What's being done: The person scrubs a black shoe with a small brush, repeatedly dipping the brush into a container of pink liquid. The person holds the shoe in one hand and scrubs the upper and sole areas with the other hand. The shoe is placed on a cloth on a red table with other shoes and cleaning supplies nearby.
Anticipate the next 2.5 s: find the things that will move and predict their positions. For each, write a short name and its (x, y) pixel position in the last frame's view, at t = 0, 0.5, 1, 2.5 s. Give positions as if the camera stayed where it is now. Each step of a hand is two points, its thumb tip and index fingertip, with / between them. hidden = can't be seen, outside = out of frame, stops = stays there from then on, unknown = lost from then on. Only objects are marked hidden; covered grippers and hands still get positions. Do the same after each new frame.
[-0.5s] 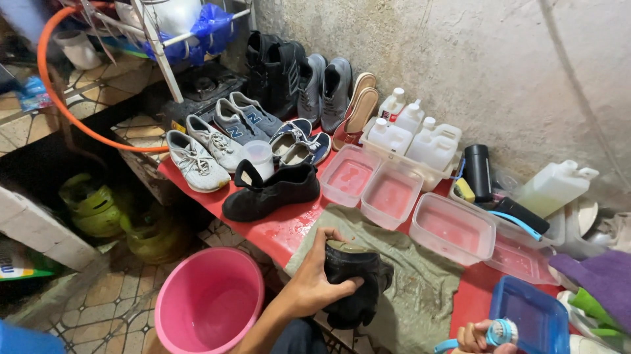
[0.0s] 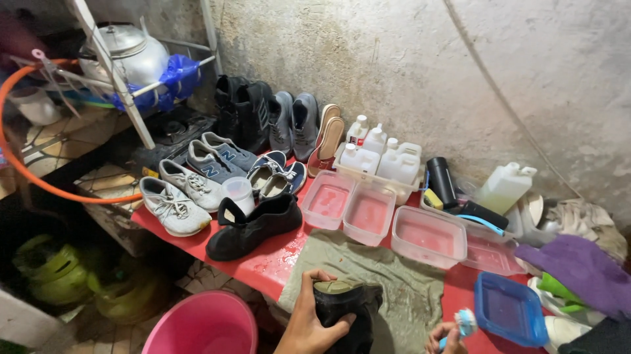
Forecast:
black shoe with olive sole: (350, 311) (336, 310) (331, 302) (326, 299)
small blue-handled brush: (455, 332) (415, 266) (427, 244) (446, 264)
left hand: (349, 316)/(331, 283) (338, 310)/(313, 281) (331, 313)/(306, 287) (308, 306)/(285, 281)
right hand: (458, 330)/(435, 342) (420, 289)/(420, 287) (433, 262)/(435, 247) (447, 284)/(451, 269)

